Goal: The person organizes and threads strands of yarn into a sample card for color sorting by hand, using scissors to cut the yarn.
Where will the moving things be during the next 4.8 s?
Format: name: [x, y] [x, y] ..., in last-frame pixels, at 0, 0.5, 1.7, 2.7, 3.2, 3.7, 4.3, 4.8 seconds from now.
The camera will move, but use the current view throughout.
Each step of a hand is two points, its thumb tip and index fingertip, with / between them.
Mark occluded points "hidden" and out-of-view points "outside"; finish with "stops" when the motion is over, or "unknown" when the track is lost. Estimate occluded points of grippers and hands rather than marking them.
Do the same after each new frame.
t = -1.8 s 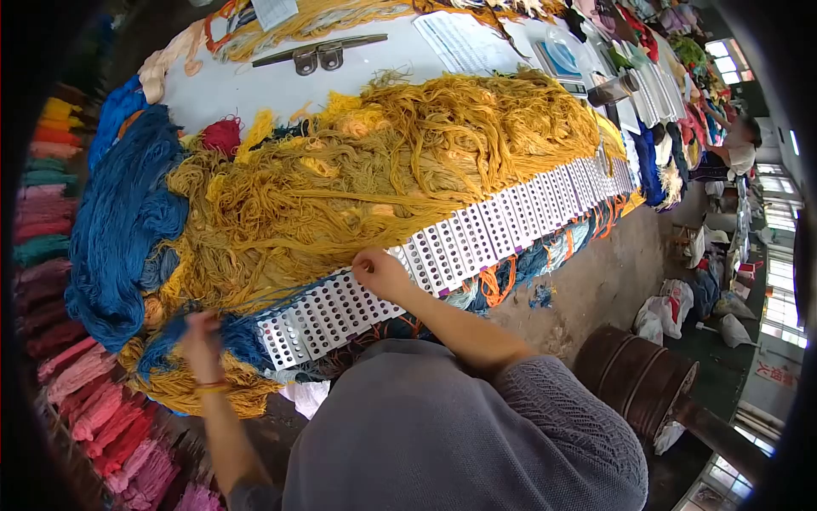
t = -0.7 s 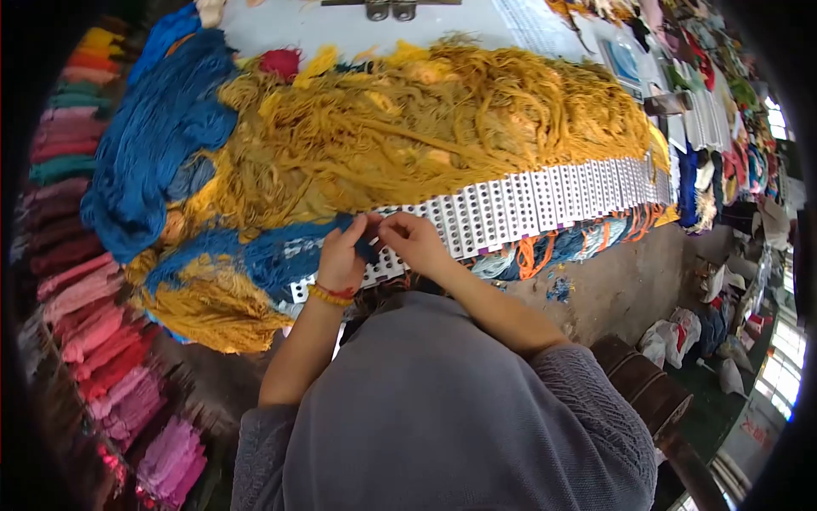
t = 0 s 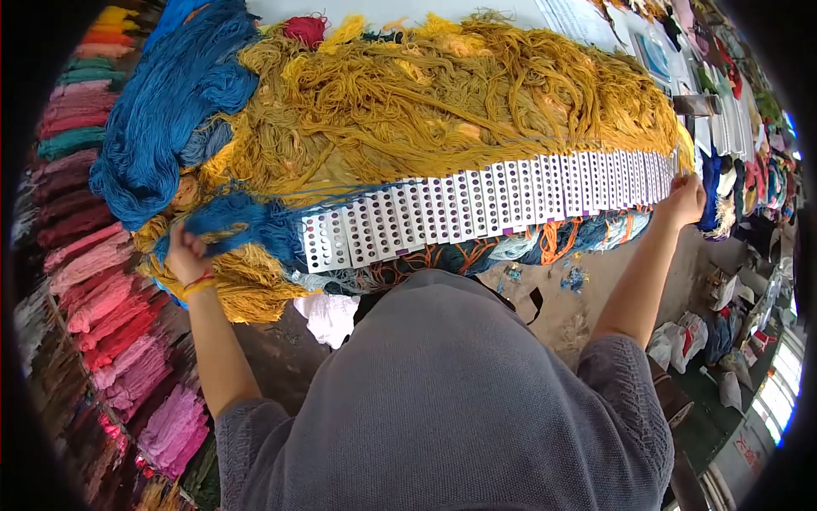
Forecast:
small bundle of blue yarn strands: [249, 220] [299, 211] [249, 213] [278, 224] [282, 223] [248, 221] [311, 208] [315, 207]
left hand: [179, 226]/[183, 223] [425, 188]/[426, 194] [184, 211]/[197, 210] [387, 199]/[403, 198] [388, 200]/[405, 197] [179, 219]/[188, 221] [446, 188]/[450, 188] [436, 185]/[441, 185]
right hand: [692, 174]/[685, 174] [447, 181]/[449, 179] [443, 187]/[448, 175] [402, 214]/[401, 216] [406, 215]/[406, 217] [695, 179]/[686, 182] [460, 181]/[462, 179] [463, 187]/[466, 179]

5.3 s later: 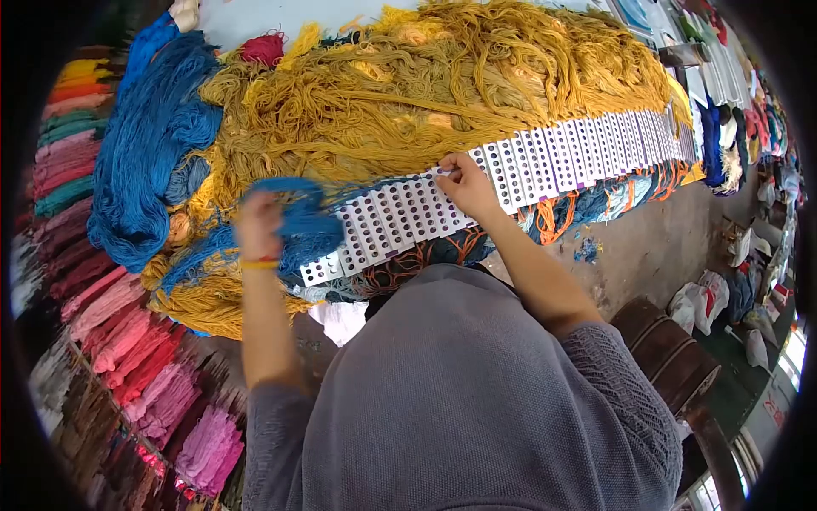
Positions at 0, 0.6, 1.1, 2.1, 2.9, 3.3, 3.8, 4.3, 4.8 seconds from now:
small bundle of blue yarn strands: [291, 220] [265, 251] [245, 256] [246, 263] [251, 225] [300, 219] [303, 221] [290, 226] [276, 236]
left hand: [263, 200]/[272, 198] [328, 195]/[371, 192] [325, 221]/[343, 214] [320, 231]/[340, 228] [327, 183]/[331, 181] [431, 176]/[430, 184] [427, 175]/[431, 179] [322, 186]/[333, 193] [377, 167]/[415, 172]
right hand: [439, 177]/[445, 166] [359, 218]/[358, 221] [339, 231]/[343, 230] [346, 235]/[348, 235] [590, 119]/[582, 112] [454, 167]/[456, 163] [455, 173]/[456, 166] [452, 172]/[454, 158] [400, 195]/[401, 195]

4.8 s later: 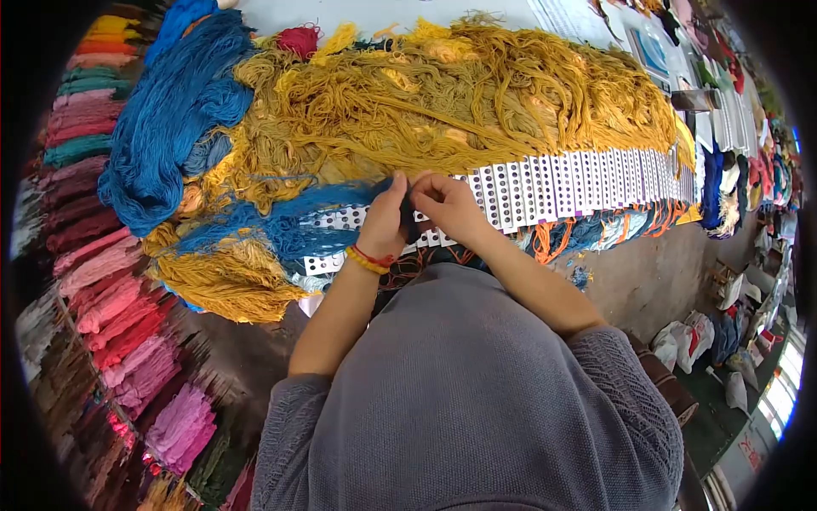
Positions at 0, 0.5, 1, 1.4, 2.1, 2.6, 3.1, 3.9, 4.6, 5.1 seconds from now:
small bundle of blue yarn strands: [294, 220] [287, 224] [293, 204] [322, 208] [330, 206] [290, 217] [324, 219] [286, 217] [343, 201] [363, 197]
left hand: [398, 171]/[431, 180] [367, 181]/[382, 187] [400, 178]/[405, 183] [457, 183]/[460, 183] [468, 182]/[472, 184] [254, 195]/[269, 193] [429, 173]/[457, 177] [224, 224]/[228, 234] [472, 182]/[477, 185] [470, 178]/[477, 176]
right hand: [414, 199]/[415, 200] [450, 174]/[451, 177] [539, 155]/[535, 149] [475, 176]/[476, 174] [475, 180]/[475, 178] [466, 181]/[468, 172] [445, 198]/[443, 204] [679, 157]/[676, 163] [489, 180]/[492, 180] [491, 188]/[492, 180]

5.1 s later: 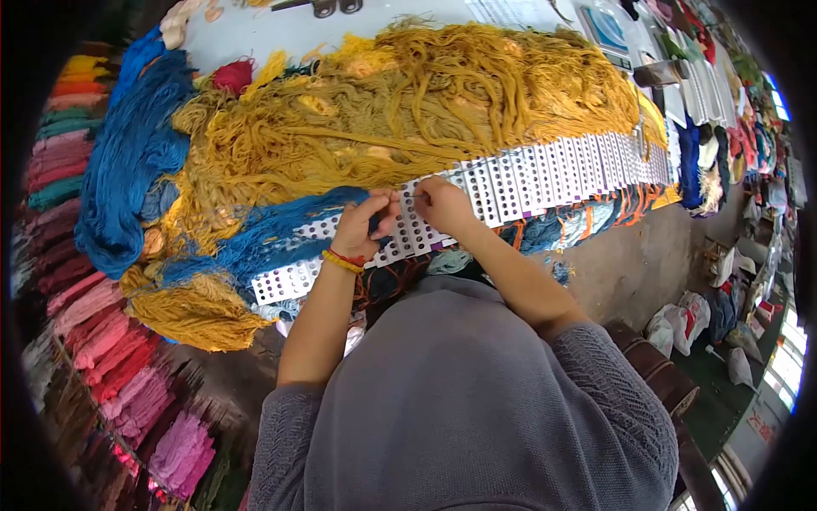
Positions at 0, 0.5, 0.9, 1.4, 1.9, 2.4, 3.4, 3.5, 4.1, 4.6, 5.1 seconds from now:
small bundle of blue yarn strands: [281, 233] [250, 240] [275, 241] [282, 247] [253, 242] [281, 225] [287, 222] [285, 220] [247, 235] [265, 243] [262, 244]
left hand: [386, 197]/[395, 193] [206, 228]/[210, 225] [380, 197]/[391, 196] [385, 202]/[399, 197] [202, 246]/[211, 255] [407, 192]/[408, 195] [403, 187]/[405, 188] [387, 177]/[397, 173] [196, 236]/[210, 232] [362, 196]/[399, 200] [325, 205]/[335, 211]
right hand: [418, 203]/[420, 193] [415, 199]/[420, 185] [381, 214]/[382, 210] [391, 214]/[392, 217] [590, 124]/[589, 129] [432, 180]/[433, 178] [425, 183]/[427, 177] [427, 186]/[431, 179] [426, 185]/[427, 173] [391, 222]/[391, 226] [440, 183]/[438, 185]

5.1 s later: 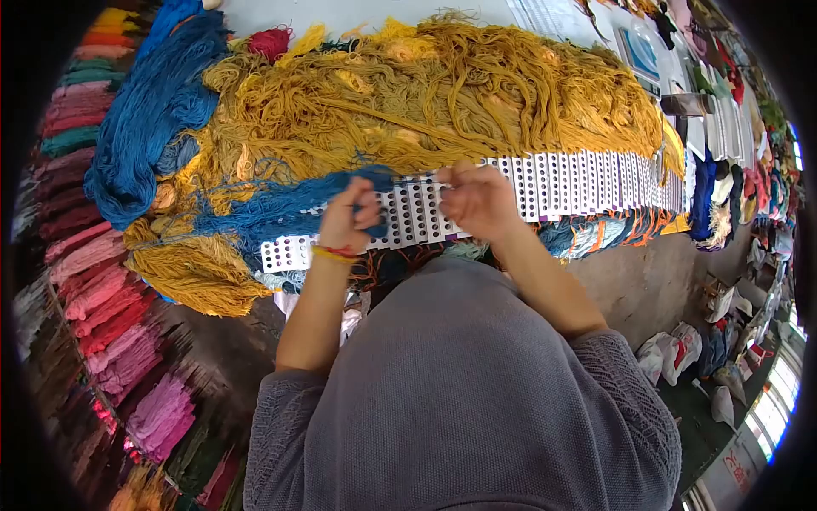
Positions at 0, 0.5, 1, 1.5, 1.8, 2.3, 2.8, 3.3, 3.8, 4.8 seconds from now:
small bundle of blue yarn strands: [281, 208] [285, 185] [312, 188] [318, 188] [325, 183] [308, 194] [321, 200] [323, 206] [326, 203] [335, 189]
left hand: [350, 179]/[359, 186] [396, 173]/[399, 183] [451, 172]/[449, 175] [450, 172]/[450, 178] [444, 171]/[446, 170] [271, 168]/[280, 172] [423, 162]/[456, 169] [439, 185]/[454, 182] [426, 183]/[443, 185] [460, 171]/[459, 172]
right hand: [471, 173]/[468, 174] [521, 151]/[516, 150] [464, 169]/[467, 166] [463, 168]/[464, 167] [466, 174]/[468, 170] [463, 174]/[467, 164] [444, 192]/[441, 195] [446, 201]/[442, 203] [459, 191]/[453, 195] [479, 171]/[480, 167]

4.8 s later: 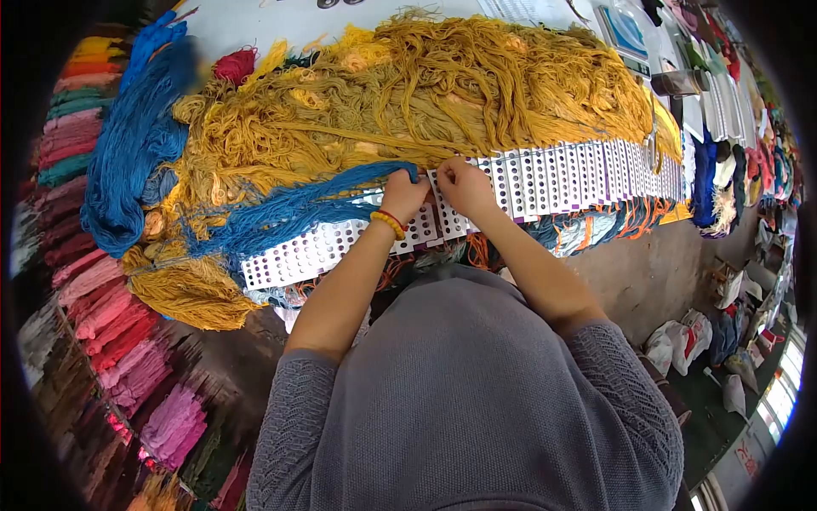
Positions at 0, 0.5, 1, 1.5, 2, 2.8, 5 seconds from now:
small bundle of blue yarn strands: [300, 208] [291, 213] [288, 214] [258, 214] [276, 229] [274, 234] [295, 206]
left hand: [424, 178]/[425, 178] [423, 176]/[433, 168] [411, 189]/[425, 181] [213, 208]/[225, 207] [372, 179]/[417, 181] [393, 203]/[413, 201] [267, 183]/[273, 183]
right hand: [441, 176]/[443, 172] [443, 182]/[445, 176] [440, 180]/[441, 181] [441, 186]/[443, 167] [405, 204]/[403, 209] [408, 219]/[407, 221] [458, 176]/[460, 163]

